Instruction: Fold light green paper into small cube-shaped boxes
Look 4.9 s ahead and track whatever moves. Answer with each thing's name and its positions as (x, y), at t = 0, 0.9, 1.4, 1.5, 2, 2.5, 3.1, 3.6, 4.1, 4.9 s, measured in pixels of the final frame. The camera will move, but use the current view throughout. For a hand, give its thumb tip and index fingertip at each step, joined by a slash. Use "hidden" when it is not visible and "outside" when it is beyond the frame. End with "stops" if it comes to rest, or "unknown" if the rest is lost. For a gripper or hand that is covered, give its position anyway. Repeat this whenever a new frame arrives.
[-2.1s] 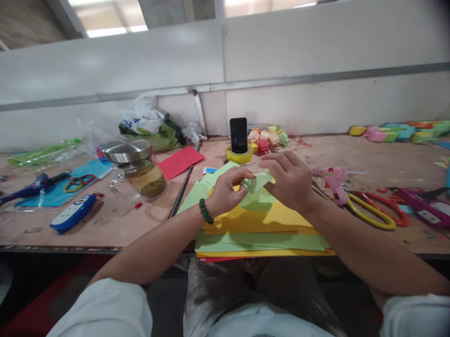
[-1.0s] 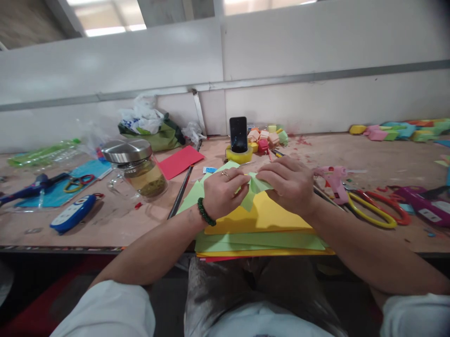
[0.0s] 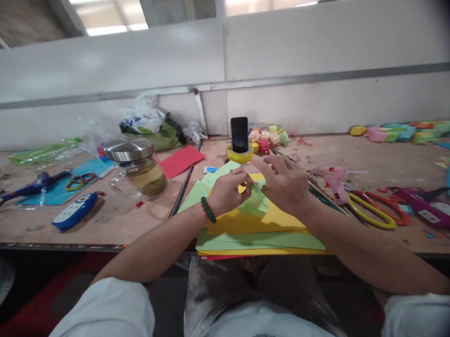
creased light green origami paper: (256, 197) (257, 205) (255, 193) (254, 191) (254, 182) (254, 184) (256, 182) (254, 184) (254, 185) (260, 185)
left hand: (247, 187)/(252, 186) (246, 193)/(249, 196) (248, 180)/(251, 180) (245, 179)/(249, 177) (244, 177)/(245, 176) (245, 182)/(250, 182) (242, 179)/(244, 179) (243, 178)/(244, 178) (244, 180)/(246, 180) (244, 178)/(258, 172)
right hand: (266, 172)/(254, 164) (261, 178)/(241, 166) (261, 174)/(262, 180) (262, 175)/(263, 181) (261, 173)/(257, 174) (259, 178)/(254, 179) (268, 171)/(270, 171) (253, 176)/(260, 180) (254, 176)/(259, 178) (259, 176)/(253, 178)

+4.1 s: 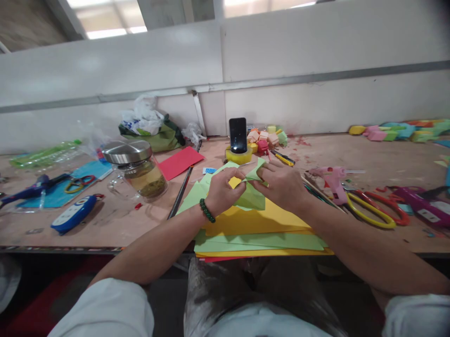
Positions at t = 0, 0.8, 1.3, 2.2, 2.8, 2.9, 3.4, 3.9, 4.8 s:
creased light green origami paper: (252, 186) (258, 186) (258, 185) (256, 183) (251, 188) (250, 191) (246, 191) (247, 178) (244, 192)
left hand: (242, 181)/(244, 181) (242, 179)/(255, 173) (256, 191)/(259, 168) (252, 188)/(252, 176) (247, 190)/(248, 180) (244, 187)/(246, 183) (246, 181)/(241, 185) (246, 172)/(242, 169) (244, 179)/(242, 184)
right hand: (252, 177)/(257, 179) (257, 177)/(250, 179) (257, 178)/(253, 182) (254, 177)/(246, 176) (251, 179)/(253, 185) (249, 180)/(252, 188) (251, 178)/(244, 181) (256, 171)/(259, 173) (257, 184)/(250, 182)

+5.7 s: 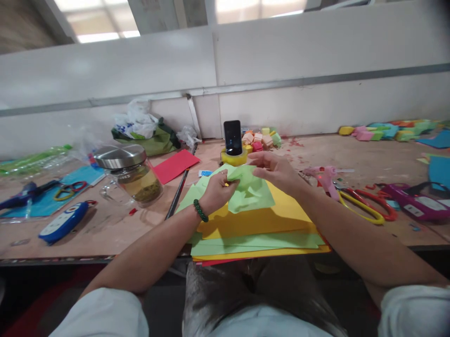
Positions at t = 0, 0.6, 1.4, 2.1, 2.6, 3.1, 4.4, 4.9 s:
creased light green origami paper: (246, 189) (246, 190) (246, 188) (248, 196) (246, 202) (246, 204) (247, 201) (245, 204)
left hand: (238, 180)/(241, 186) (237, 176)/(236, 185) (238, 178)/(243, 174) (239, 182)/(241, 182) (236, 185)/(242, 190) (235, 187)/(239, 192) (240, 183)/(245, 185) (244, 187)/(240, 198)
right hand: (249, 171)/(247, 162) (252, 177)/(246, 178) (249, 179)/(246, 167) (250, 178)/(245, 178) (246, 180)/(246, 182) (243, 185)/(242, 182) (245, 183)/(245, 186) (245, 185)/(244, 188)

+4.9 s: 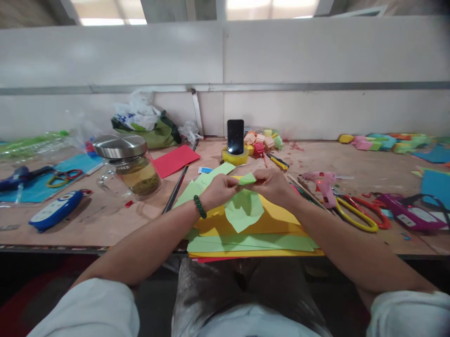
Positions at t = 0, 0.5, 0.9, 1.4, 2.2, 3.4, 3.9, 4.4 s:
left hand: (244, 187)/(240, 197) (235, 187)/(247, 184) (235, 185)/(243, 186) (242, 193)/(239, 201) (239, 193)/(245, 195) (247, 196)/(260, 173) unknown
right hand: (246, 184)/(244, 187) (241, 188)/(244, 187) (243, 189)/(240, 185) (250, 189)/(252, 193) (244, 190)/(247, 190) (248, 177)/(245, 182) (246, 181)/(246, 186) (247, 180)/(243, 183)

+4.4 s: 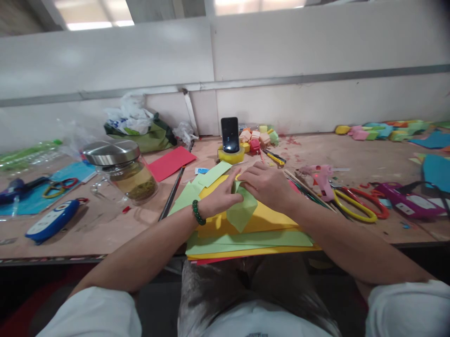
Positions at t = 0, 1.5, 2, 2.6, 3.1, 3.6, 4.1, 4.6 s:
creased light green origami paper: (242, 207) (241, 209) (241, 208) (242, 205) (260, 156) (238, 170) (244, 196) (240, 189)
left hand: (242, 200)/(247, 165) (243, 200)/(247, 166) (245, 201)/(247, 167) (241, 166)/(258, 175) (245, 186)/(239, 156) (228, 181)/(232, 184) (229, 189)/(235, 195) (226, 182)/(233, 188)
right hand: (243, 179)/(239, 182) (244, 180)/(242, 186) (243, 181)/(240, 185) (249, 184)/(242, 183) (249, 161)/(252, 160) (241, 170)/(240, 164) (245, 185)/(238, 183) (250, 180)/(243, 182)

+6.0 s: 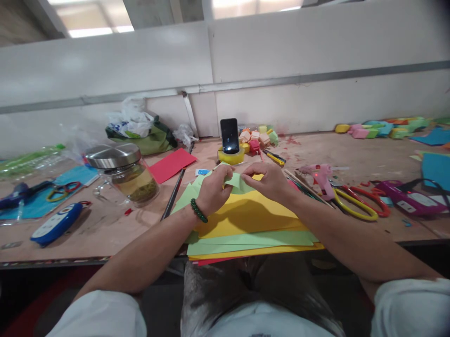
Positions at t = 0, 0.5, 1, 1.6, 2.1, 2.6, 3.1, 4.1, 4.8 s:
creased light green origami paper: (238, 183) (235, 179) (240, 186) (240, 188) (242, 191) (244, 193) (242, 194) (237, 177) (233, 178)
left hand: (228, 183)/(231, 180) (225, 180)/(225, 177) (230, 186)/(232, 184) (231, 187)/(232, 182) (236, 187)/(243, 186) (235, 193)/(243, 190) (234, 191)/(238, 194) (227, 180)/(228, 187) (229, 182)/(230, 186)
right hand: (242, 176)/(239, 180) (242, 176)/(238, 175) (241, 177)/(242, 181) (242, 186)/(235, 175) (245, 184)/(233, 169) (247, 186)/(235, 176) (245, 187)/(236, 177) (244, 180)/(244, 178) (237, 177)/(241, 183)

